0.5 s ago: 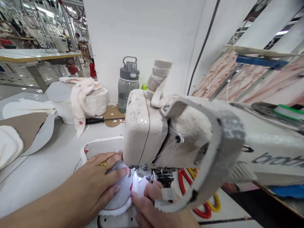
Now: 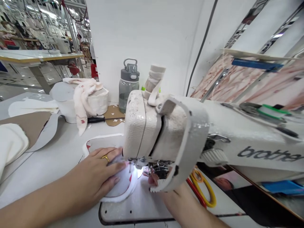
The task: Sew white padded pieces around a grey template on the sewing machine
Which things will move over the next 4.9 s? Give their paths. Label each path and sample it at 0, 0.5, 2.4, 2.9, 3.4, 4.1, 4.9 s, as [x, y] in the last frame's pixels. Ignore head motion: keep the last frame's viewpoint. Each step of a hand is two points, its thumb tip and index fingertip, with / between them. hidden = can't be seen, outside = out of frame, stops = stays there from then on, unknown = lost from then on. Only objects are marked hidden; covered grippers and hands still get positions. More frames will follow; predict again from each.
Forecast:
grey template: [109, 166] [108, 167] [90, 181] [95, 180] [97, 186] [100, 174] [100, 160]
white padded fabric piece: [109, 168] [108, 169] [91, 183] [96, 182] [97, 187] [100, 176] [99, 161]
left hand: [115, 176]/[127, 165] [110, 195]/[126, 177] unknown
right hand: [153, 168]/[147, 183] [136, 203]/[131, 195] [137, 192]/[133, 178] [137, 195]/[131, 180] [137, 196]/[131, 181] [136, 197]/[130, 180] [137, 191]/[130, 177]

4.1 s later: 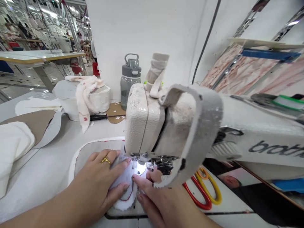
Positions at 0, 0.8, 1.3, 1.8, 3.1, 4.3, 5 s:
grey template: [104, 170] [103, 156] [101, 156] [92, 178] [97, 183] [112, 196] [111, 183]
white padded fabric piece: [104, 172] [102, 158] [101, 158] [92, 180] [98, 185] [113, 197] [111, 185]
left hand: [122, 179]/[129, 164] [120, 169]/[131, 162] [120, 170]/[129, 161] unknown
right hand: [139, 193]/[133, 176] [140, 187]/[133, 173] [141, 189]/[135, 177] [141, 193]/[134, 179] [143, 193]/[138, 188] [150, 179]/[147, 184] [148, 181]/[143, 180]

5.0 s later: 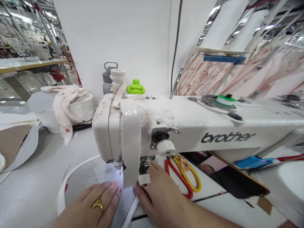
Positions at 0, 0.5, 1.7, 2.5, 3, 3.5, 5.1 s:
grey template: [99, 193] [101, 191] [102, 174] [101, 162] [100, 155] [97, 153] [84, 187]
white padded fabric piece: [99, 194] [101, 193] [102, 176] [101, 164] [100, 157] [97, 155] [84, 190]
left hand: [104, 211]/[124, 194] [98, 219]/[118, 192] [98, 196]/[110, 190] [94, 184]/[105, 182] [98, 172]/[116, 169] [97, 171]/[112, 165] [100, 195]/[113, 191]
right hand: [136, 183]/[131, 183] [136, 184]/[132, 183] [133, 191]/[133, 195] [127, 194]/[119, 178] [125, 195]/[117, 174] [125, 191]/[125, 187] [127, 195]/[120, 182]

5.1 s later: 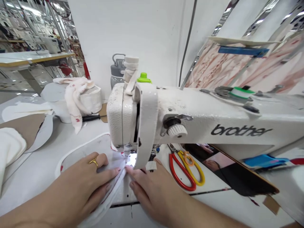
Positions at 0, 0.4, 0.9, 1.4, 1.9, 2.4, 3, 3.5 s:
grey template: [93, 171] [91, 175] [94, 178] [95, 174] [95, 165] [96, 159] [96, 158] [96, 156]
white padded fabric piece: [93, 174] [91, 178] [94, 181] [95, 177] [95, 168] [96, 162] [96, 161] [96, 158]
left hand: [107, 179]/[119, 177] [102, 183]/[119, 176] [108, 189]/[122, 180] [110, 184]/[123, 174] [110, 176]/[123, 167] [108, 174]/[124, 168] [111, 172]/[124, 167] [113, 165]/[123, 159]
right hand: [131, 182]/[125, 170] [132, 181]/[125, 171] [133, 178]/[131, 177] [135, 180]/[131, 179] [133, 183]/[129, 178] [132, 186]/[128, 175] [135, 181]/[128, 170] [134, 179]/[128, 167]

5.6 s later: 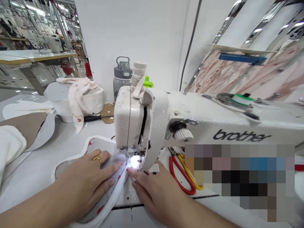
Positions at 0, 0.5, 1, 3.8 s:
grey template: [91, 179] [92, 184] [97, 183] hidden
white padded fabric piece: [91, 181] [92, 185] [97, 185] outside
left hand: [111, 175]/[121, 168] [117, 182]/[122, 166] [120, 187]/[125, 167] unknown
right hand: [135, 180]/[127, 170] [136, 177]/[130, 173] [137, 178]/[138, 188] outside

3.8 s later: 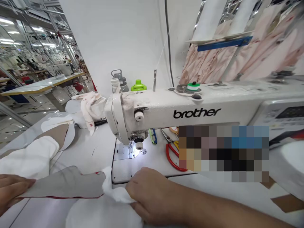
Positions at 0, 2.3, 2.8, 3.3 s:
white padded fabric piece: [105, 211] [112, 208] [112, 208] [108, 206]
right hand: [131, 207]/[135, 202] [140, 168]/[134, 169] [140, 168]/[136, 168] [138, 171]/[131, 171]

